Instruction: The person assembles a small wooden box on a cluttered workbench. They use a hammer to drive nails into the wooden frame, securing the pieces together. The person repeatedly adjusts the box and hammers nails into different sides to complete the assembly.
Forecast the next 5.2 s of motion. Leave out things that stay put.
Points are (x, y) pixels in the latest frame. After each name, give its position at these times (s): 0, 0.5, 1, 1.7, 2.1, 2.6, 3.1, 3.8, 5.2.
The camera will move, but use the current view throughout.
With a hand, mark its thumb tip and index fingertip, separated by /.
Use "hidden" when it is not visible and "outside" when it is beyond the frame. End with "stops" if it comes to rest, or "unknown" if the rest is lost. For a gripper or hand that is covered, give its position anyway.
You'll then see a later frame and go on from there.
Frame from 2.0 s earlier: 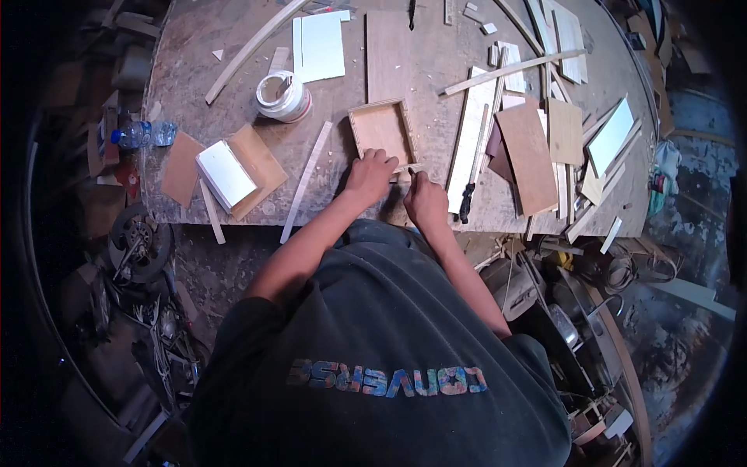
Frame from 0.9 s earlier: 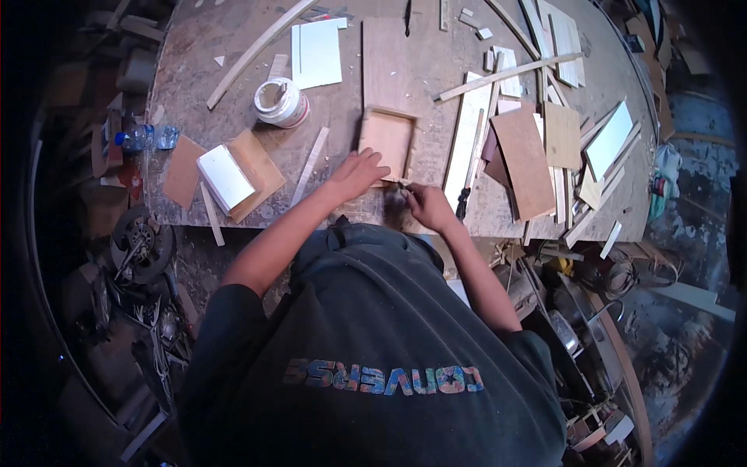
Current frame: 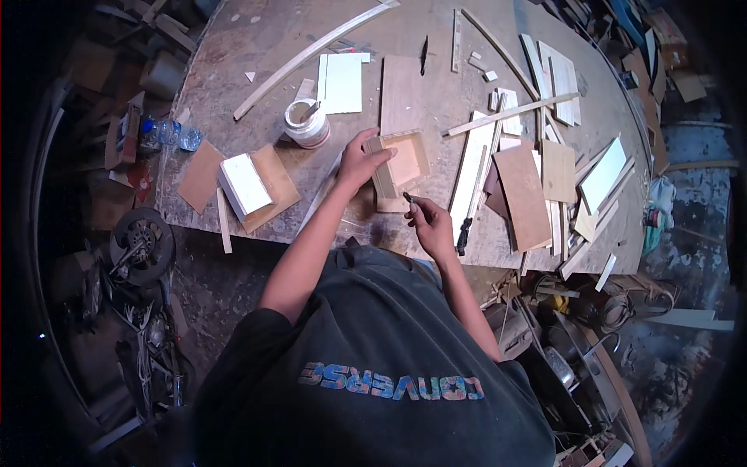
small wooden box: (399, 162) (365, 183) (367, 185) (386, 151) (393, 148) (398, 153) stops
small metal nippers: (409, 201) (387, 209) (387, 200) (401, 169) (403, 162) (403, 166) (403, 162) (415, 169) (403, 176)
left hand: (390, 150)/(380, 140) (382, 166)/(372, 154) (383, 161)/(379, 153) (411, 133)/(408, 125) (421, 130)/(412, 122) (427, 137)/(419, 127) (426, 135)/(419, 126) (425, 134)/(418, 124) (419, 129)/(410, 121)
right hand: (413, 207)/(408, 199) (391, 212)/(388, 206) (394, 207)/(387, 196) (405, 176)/(402, 163) (411, 176)/(402, 158) (412, 182)/(406, 169) (417, 172)/(407, 161) (421, 175)/(418, 172) (407, 169)/(395, 186)

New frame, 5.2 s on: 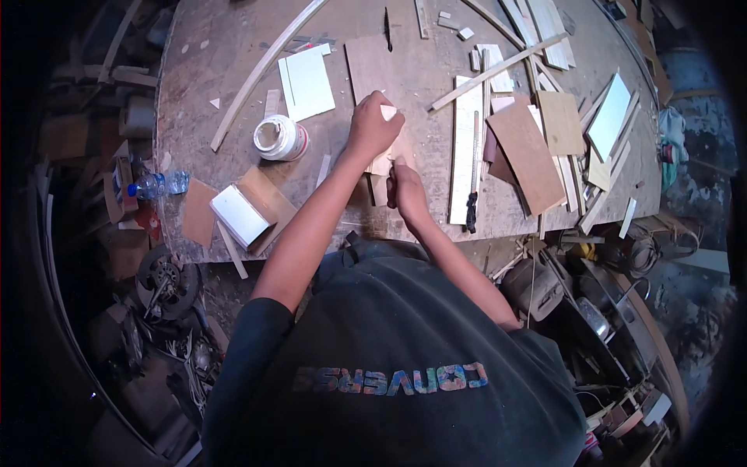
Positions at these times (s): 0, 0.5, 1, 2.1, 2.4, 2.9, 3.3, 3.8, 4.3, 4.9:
small metal nippers: (393, 167) (414, 161) (403, 161) (397, 159) (395, 160) (398, 164) (396, 159) (399, 161) (389, 160) (396, 163)
left hand: (399, 113)/(388, 107) (395, 113)/(381, 107) (395, 112)/(381, 105) (394, 112)/(381, 106) (395, 113)/(382, 108) (395, 114)/(382, 108) (396, 114)/(383, 109) (396, 114)/(383, 108) (382, 112)/(370, 108) (393, 112)/(379, 107)
right hand: (396, 160)/(388, 179) (410, 159)/(415, 162) (404, 159)/(403, 154) (398, 160)/(403, 159) (397, 162)/(401, 159) (399, 165)/(404, 166) (396, 160)/(402, 159) (404, 165)/(404, 156) (400, 170)/(399, 161) (392, 161)/(404, 166)

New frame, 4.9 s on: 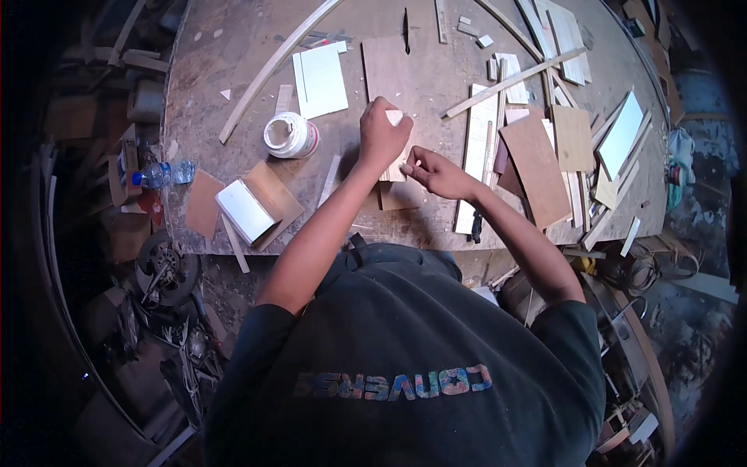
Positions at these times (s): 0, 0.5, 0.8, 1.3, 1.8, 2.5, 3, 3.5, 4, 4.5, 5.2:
small metal nippers: (406, 169) (412, 169) (412, 164) (410, 165) (409, 164) (409, 166) (406, 166) (423, 165) (413, 168) stops
right hand: (402, 168)/(414, 173) (413, 174)/(414, 175) (418, 171)/(412, 163) (424, 176)/(416, 165) (425, 180)/(422, 166) (413, 176)/(418, 174) (406, 170)/(410, 179) (421, 172)/(425, 177) (415, 181)/(415, 167) (426, 182)/(416, 171) (413, 167)/(411, 164)

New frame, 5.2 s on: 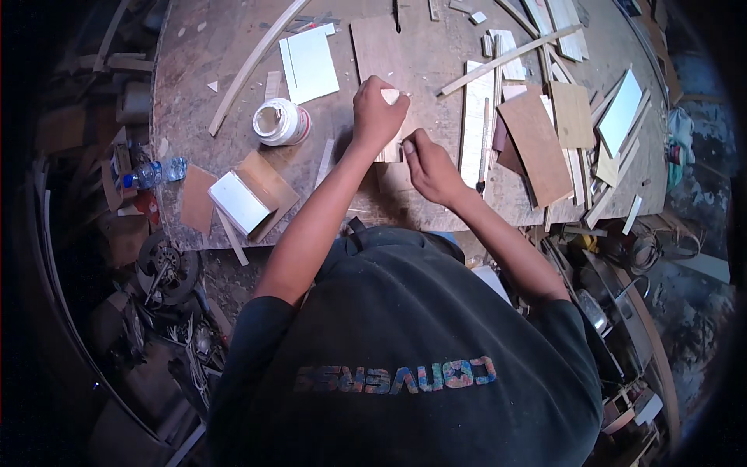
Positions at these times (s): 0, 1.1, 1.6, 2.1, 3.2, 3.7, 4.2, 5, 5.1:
small metal nippers: (405, 144) (410, 144) (419, 140) (419, 154) (405, 144) (404, 139) (405, 139) (400, 146) (400, 146)
left hand: (403, 95)/(388, 89) (402, 94)/(386, 88) (404, 94)/(387, 88) (386, 98)/(368, 81) (399, 94)/(389, 88) stops
right hand: (409, 147)/(407, 143) (419, 143)/(413, 149) (414, 148)/(419, 144) (422, 157)/(421, 157) (408, 142)/(405, 162) (403, 133)/(418, 153) (404, 132)/(419, 149) (398, 144)/(406, 161) (399, 144)/(403, 158)

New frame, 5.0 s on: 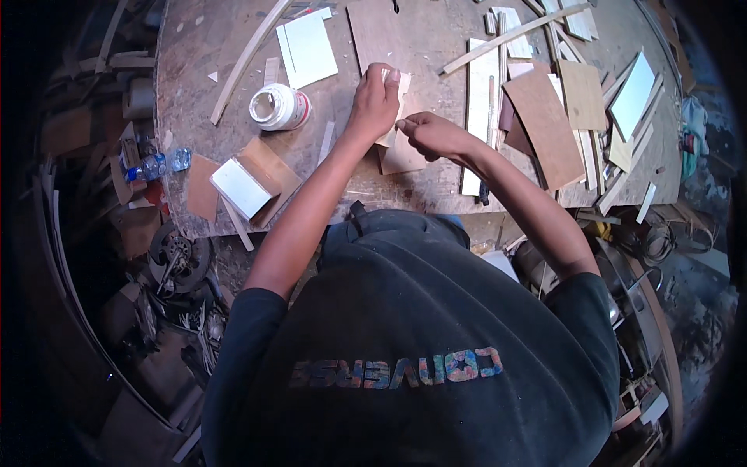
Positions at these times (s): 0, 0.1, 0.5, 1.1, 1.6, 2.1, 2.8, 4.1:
left hand: (395, 73)/(386, 71) (395, 73)/(386, 71) (398, 73)/(389, 70) (396, 73)/(386, 69) (395, 73)/(385, 69) (402, 75)/(386, 69) (415, 84)/(387, 70) (399, 79)/(387, 73)
right hand: (397, 124)/(406, 142) (398, 124)/(404, 139) (413, 123)/(430, 134) (405, 132)/(404, 120) (404, 135)/(400, 121) (400, 139)/(398, 125) (404, 119)/(402, 125) (410, 122)/(416, 118)

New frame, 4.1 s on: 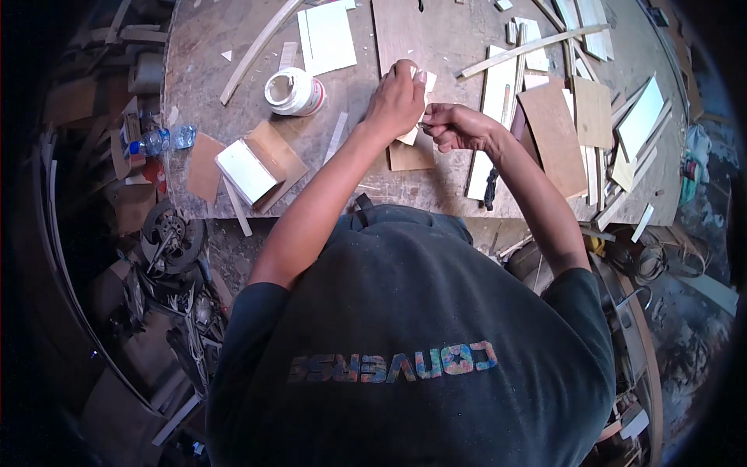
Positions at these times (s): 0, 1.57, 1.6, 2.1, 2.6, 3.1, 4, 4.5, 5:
small wooden box: (413, 105) (407, 102) (407, 102) (406, 100) (405, 100) (405, 100) (395, 108) (388, 114) (398, 116)
small metal nippers: (425, 125) (453, 120) (449, 122) (429, 129) (421, 124) (421, 117) (436, 148) (425, 138) (430, 130)
left hand: (421, 77)/(409, 70) (417, 72)/(405, 66) (417, 71)/(404, 66) (418, 70)/(405, 64) (417, 69)/(404, 63) (416, 69)/(405, 63) (399, 79)/(369, 74) (402, 92)/(364, 84) (415, 93)/(378, 82)
right hand: (427, 121)/(433, 118) (452, 126)/(449, 122) (447, 128)/(445, 127) (426, 136)/(428, 124) (425, 133)/(423, 118) (435, 127)/(430, 122) (441, 144)/(436, 148) (428, 140)/(423, 132) (437, 138)/(434, 129)

